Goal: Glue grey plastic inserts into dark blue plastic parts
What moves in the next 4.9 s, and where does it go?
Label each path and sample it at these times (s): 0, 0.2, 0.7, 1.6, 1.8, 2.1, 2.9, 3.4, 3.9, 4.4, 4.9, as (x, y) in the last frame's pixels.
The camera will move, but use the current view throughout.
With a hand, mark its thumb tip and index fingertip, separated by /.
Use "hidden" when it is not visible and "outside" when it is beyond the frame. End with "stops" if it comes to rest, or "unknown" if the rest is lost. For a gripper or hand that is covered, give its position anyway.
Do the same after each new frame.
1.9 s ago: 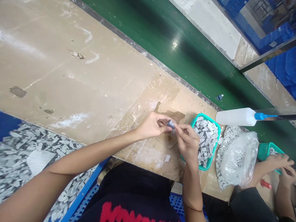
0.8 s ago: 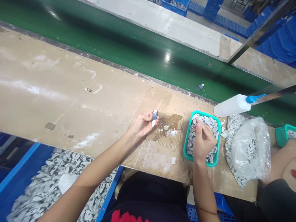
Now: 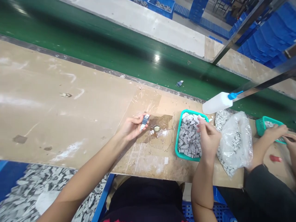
dark blue plastic part: (145, 121) (145, 115) (145, 82) (74, 58) stops
dark blue plastic part: (180, 83) (180, 83) (180, 83) (163, 77) (151, 90) (123, 102) (121, 107) (123, 109) (136, 110) (155, 124) (153, 122)
small grey plastic insert: hidden hidden hidden (186, 131) (170, 127) (159, 127) (155, 129) (155, 128) (163, 122) (166, 124) (164, 122)
left hand: (146, 120)/(148, 116) (143, 114)/(147, 108) (146, 83)/(144, 80) (159, 85)/(159, 77) (153, 95)/(154, 88) (145, 100)/(142, 95) (148, 102)/(149, 100) (149, 105)/(151, 104) (155, 112)/(156, 109) (165, 130)/(168, 125) (165, 128)/(170, 122)
right hand: (201, 122)/(197, 119) (189, 136)/(186, 131) (189, 142)/(185, 140) (185, 136)/(184, 127) (171, 130)/(170, 123) (161, 130)/(160, 125) (157, 132)/(155, 130) (157, 132)/(154, 130) (167, 127)/(165, 122) (172, 127)/(168, 123) (171, 128)/(164, 123)

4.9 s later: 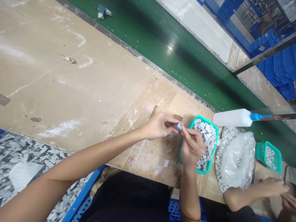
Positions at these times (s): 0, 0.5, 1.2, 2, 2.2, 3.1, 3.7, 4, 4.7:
dark blue plastic part: (178, 128) (185, 127) (173, 107) (173, 61) (171, 59) (118, 10) stops
small grey plastic insert: hidden hidden hidden hidden hidden (171, 129) (164, 128) stops
left hand: (178, 132)/(186, 127) (178, 129)/(184, 121) (167, 104)/(171, 99) (173, 66)/(171, 58) (172, 65)/(169, 53) (151, 79)/(153, 75) (151, 80)/(154, 76) stops
right hand: (186, 135)/(183, 128) (185, 132)/(184, 122) (199, 149)/(195, 142) (206, 161)/(202, 156) (206, 164)/(201, 159) (173, 133)/(170, 126) (167, 137)/(164, 129) (167, 136)/(162, 130) (168, 139)/(164, 133)

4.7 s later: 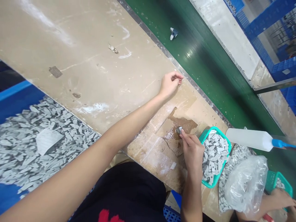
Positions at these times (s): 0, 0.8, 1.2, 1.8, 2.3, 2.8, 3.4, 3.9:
dark blue plastic part: hidden (245, 123) (245, 123) (245, 123) (247, 122) (236, 104) (197, 106) (199, 131)
small grey plastic insert: (180, 129) (183, 129) (183, 129) (182, 129) (183, 129) (183, 131) (183, 132) (203, 136)
left hand: (176, 83)/(182, 79) (176, 82)/(182, 79) (179, 82)/(183, 80) (204, 99)/(208, 101) (236, 122)/(240, 120) (231, 98)/(231, 101) (196, 109)/(191, 104) (190, 134)/(192, 128)
right hand: (181, 142)/(178, 135) (184, 137)/(182, 129) (183, 136)/(181, 128) (182, 134)/(180, 128) (184, 134)/(180, 131) (184, 138)/(178, 130) (186, 141)/(182, 133) (203, 144)/(206, 138)

